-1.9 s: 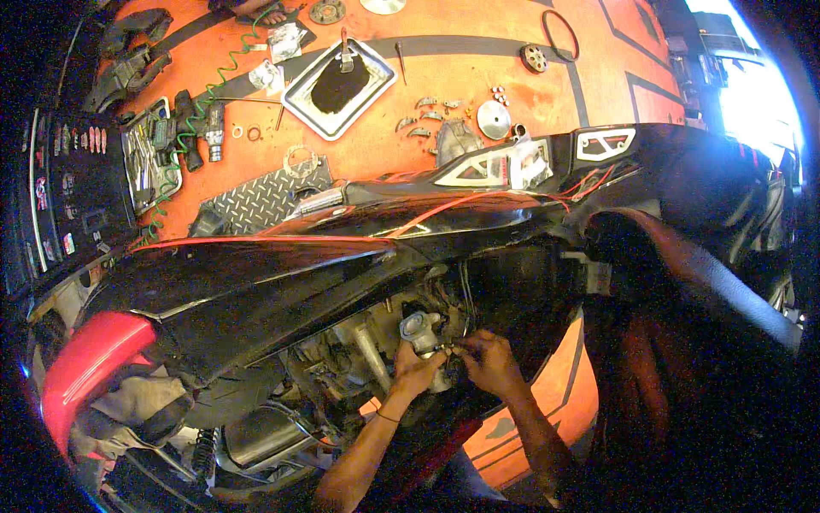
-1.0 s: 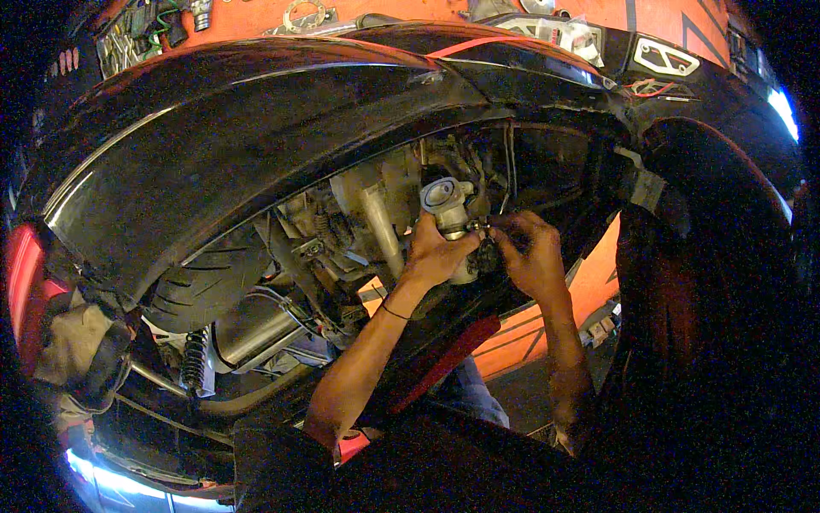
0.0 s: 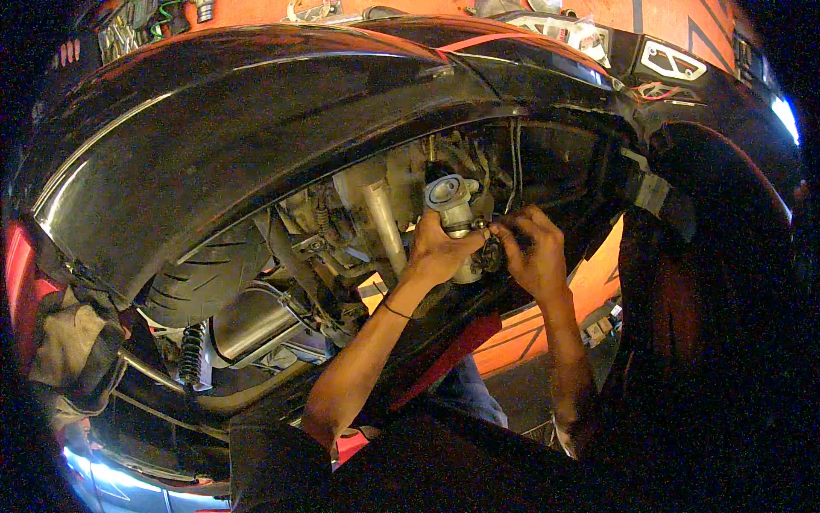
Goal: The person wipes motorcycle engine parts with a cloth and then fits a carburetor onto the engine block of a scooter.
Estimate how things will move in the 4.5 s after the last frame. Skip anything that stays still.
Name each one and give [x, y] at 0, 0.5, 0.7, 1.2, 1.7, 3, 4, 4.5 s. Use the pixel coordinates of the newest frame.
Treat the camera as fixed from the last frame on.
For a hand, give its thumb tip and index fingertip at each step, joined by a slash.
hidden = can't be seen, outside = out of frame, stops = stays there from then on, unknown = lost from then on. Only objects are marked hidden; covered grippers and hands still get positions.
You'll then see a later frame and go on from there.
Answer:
left hand: [487, 233]/[468, 193] [488, 234]/[466, 191] [486, 234]/[461, 189] [490, 232]/[467, 193] [492, 234]/[467, 192] [473, 240]/[449, 211] [468, 255]/[450, 231] [470, 248]/[454, 224]
right hand: [500, 228]/[504, 223] [499, 229]/[506, 223] [498, 229]/[505, 222] [501, 229]/[505, 222] [500, 229]/[508, 223] outside [597, 55]/[601, 56] [602, 44]/[606, 52]

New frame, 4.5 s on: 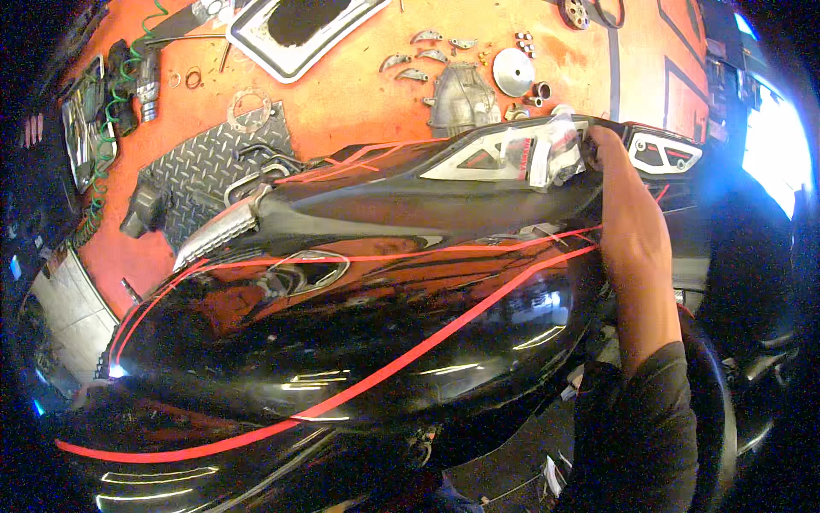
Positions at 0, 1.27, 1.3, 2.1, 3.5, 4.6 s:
silver metal carburetor: hidden [387, 381] [387, 377] [387, 366] [389, 351] [389, 355]
long L-shaped hex key: hidden [495, 404] [495, 405] [472, 397] [472, 369] [473, 383]
left hand: [410, 421]/[396, 394] [412, 397]/[399, 365] [412, 395]/[398, 365] [412, 380]/[396, 353] [407, 362]/[395, 342] [413, 370]/[403, 345]
right hand: [580, 127]/[583, 137] [526, 408]/[563, 387] [525, 408]/[562, 388] [501, 400]/[535, 380] [487, 370]/[493, 348] [540, 385]/[536, 355]

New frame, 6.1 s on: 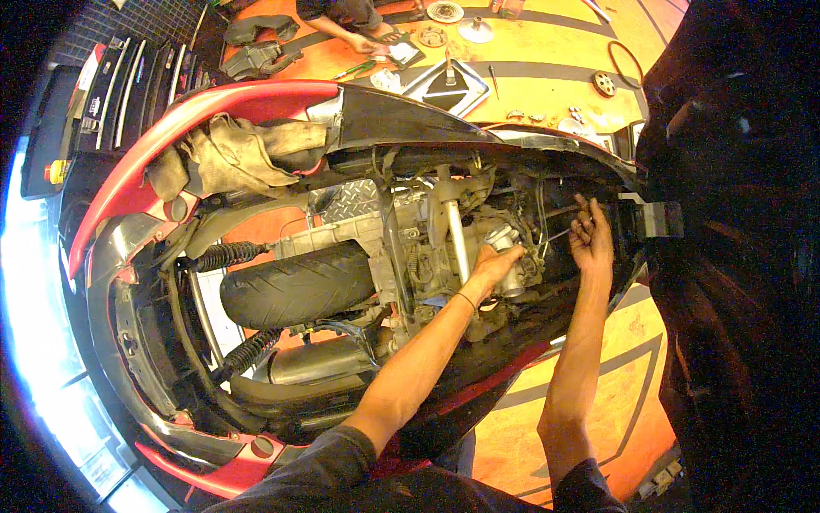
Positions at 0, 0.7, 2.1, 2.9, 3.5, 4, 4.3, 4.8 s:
long L-shaped hex key: [561, 233] [559, 228] [570, 221] [555, 228] stops
right hand: [596, 205]/[584, 201] [591, 212]/[579, 199] [569, 213]/[578, 207] [569, 217]/[574, 211] [566, 206]/[573, 182] [591, 193]/[580, 183] [576, 197]/[578, 181] [601, 196]/[585, 180]

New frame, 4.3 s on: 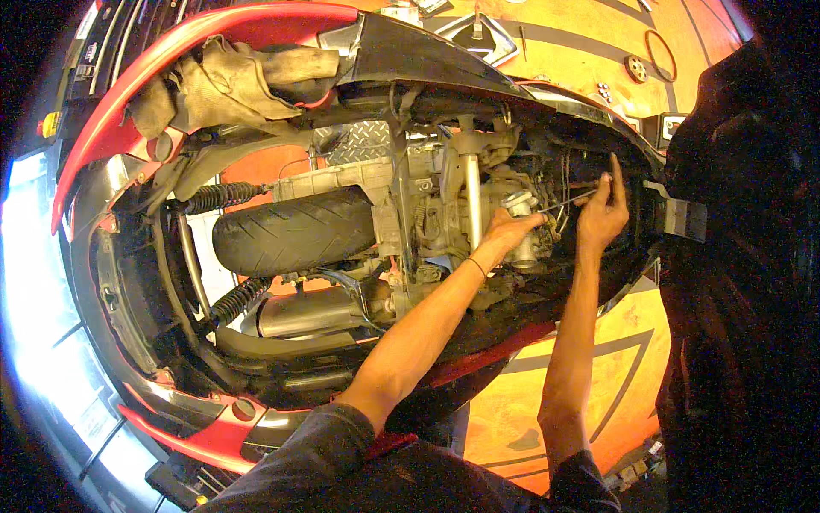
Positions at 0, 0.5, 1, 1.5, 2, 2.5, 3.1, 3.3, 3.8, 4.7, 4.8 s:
silver metal carburetor: [521, 213] [525, 214] [530, 212] [527, 212] [528, 211] [526, 212] [527, 212] [528, 213] [527, 213] [526, 229] [527, 229]
long L-shaped hex key: [571, 200] [577, 199] [578, 196] [577, 199] [575, 202] [568, 197] [571, 200] [574, 197] [595, 235] hidden hidden
left hand: [536, 217]/[525, 206] [545, 221]/[526, 217] [546, 218]/[532, 213] [547, 217]/[537, 213] [545, 216]/[531, 215] [545, 220]/[532, 210] [547, 217]/[526, 212] [548, 218]/[528, 213] [545, 219]/[529, 217] [539, 212]/[541, 215] [540, 212]/[542, 213]
right hand: [605, 175]/[609, 159] [631, 180]/[616, 160] [611, 159]/[605, 152] [612, 172]/[622, 154] [632, 176]/[610, 152] [598, 163]/[601, 148] [622, 183]/[614, 173] [622, 177]/[610, 165] [615, 193]/[608, 185] [562, 214]/[565, 206] [562, 214]/[565, 206]

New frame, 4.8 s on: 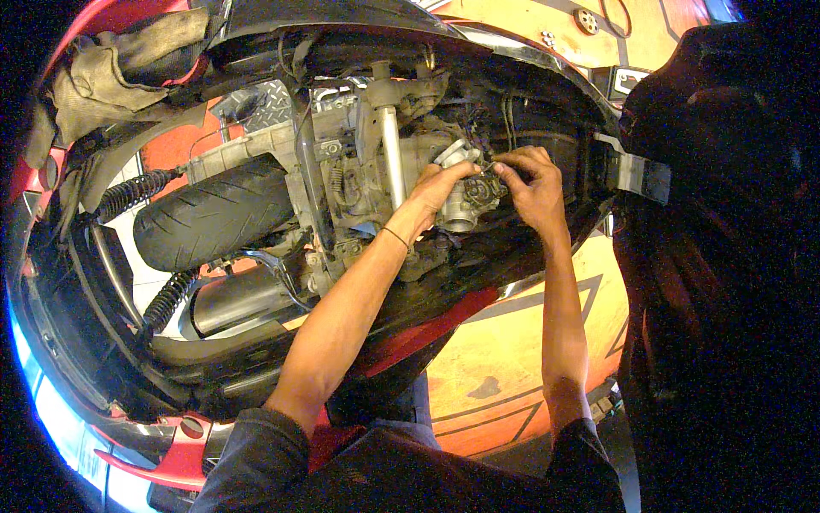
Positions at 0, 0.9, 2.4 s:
silver metal carburetor: [460, 186] [458, 187] [456, 167]
right hand: [501, 169]/[504, 159] [497, 174]/[503, 165] [515, 195]/[517, 230]

